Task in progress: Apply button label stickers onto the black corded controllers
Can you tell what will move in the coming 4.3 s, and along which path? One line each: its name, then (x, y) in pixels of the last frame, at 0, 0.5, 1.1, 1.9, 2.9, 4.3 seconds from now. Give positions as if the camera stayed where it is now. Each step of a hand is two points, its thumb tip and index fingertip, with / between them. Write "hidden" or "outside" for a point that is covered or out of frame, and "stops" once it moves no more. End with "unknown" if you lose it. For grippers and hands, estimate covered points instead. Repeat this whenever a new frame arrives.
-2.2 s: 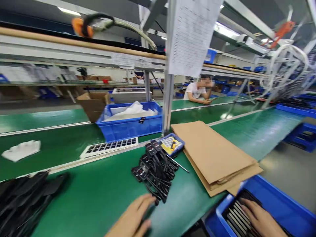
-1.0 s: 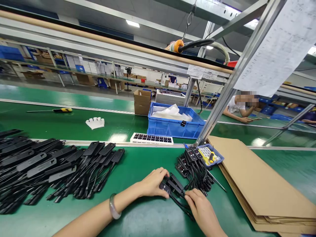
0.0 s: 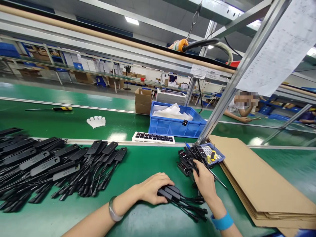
bunch of black corded controllers: (177, 197) (178, 196) (179, 198) (178, 198) (174, 186) (167, 201)
left hand: (168, 205)/(176, 186) (169, 215)/(176, 185) (168, 218)/(179, 180) (166, 216)/(177, 173) (186, 189)/(182, 160) (171, 180)/(180, 178)
right hand: (196, 169)/(193, 162) (188, 191)/(184, 186) (199, 188)/(190, 190) (191, 180)/(187, 181) (178, 204)/(182, 175) (167, 232)/(174, 189)

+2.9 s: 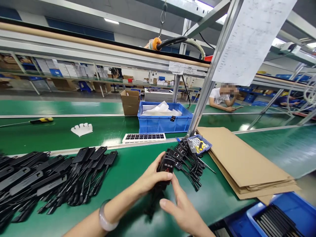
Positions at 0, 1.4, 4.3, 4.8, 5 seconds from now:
bunch of black corded controllers: (162, 179) (160, 195) hidden hidden hidden
bunch of black corded controllers: hidden hidden (187, 163) (175, 171) (175, 173)
left hand: (171, 179)/(169, 154) (163, 175)/(171, 171) (176, 159)/(175, 153) (172, 174)/(169, 158) (171, 179)/(168, 159)
right hand: (166, 194)/(170, 168) (161, 222)/(166, 182) (254, 200)/(250, 196) (186, 167)/(184, 167) (187, 171)/(185, 171)

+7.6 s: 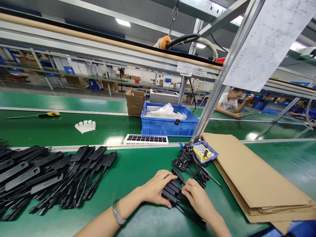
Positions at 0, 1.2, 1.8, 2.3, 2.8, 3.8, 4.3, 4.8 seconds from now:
bunch of black corded controllers: (177, 193) (178, 193) (177, 186) (168, 184) (163, 195) outside outside hidden
left hand: (173, 213)/(178, 179) (166, 206)/(172, 166) (172, 199)/(166, 158) (174, 200)/(187, 167) (161, 169)/(166, 163) unknown
right hand: (185, 186)/(183, 194) (193, 170)/(190, 171) (170, 198)/(178, 169) (188, 211)/(183, 181) (190, 177)/(185, 167) outside/(286, 233) unknown

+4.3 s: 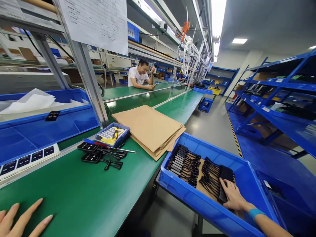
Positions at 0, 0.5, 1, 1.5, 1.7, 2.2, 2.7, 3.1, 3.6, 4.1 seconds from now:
bunch of black corded controllers: (98, 154) (98, 154) (95, 159) (54, 202) (30, 232) outside (34, 226) (45, 220) (46, 225) (43, 236)
black corded controller: hidden hidden hidden (62, 178) (64, 181) (81, 176) (51, 221) (57, 231) (55, 234) outside
right hand: (228, 204)/(220, 180) (177, 162)/(174, 158) (101, 166)/(104, 158) (68, 204)/(71, 207) outside (98, 184)/(93, 171) outside (83, 218)/(77, 209) (79, 223)/(65, 199) outside/(62, 222)

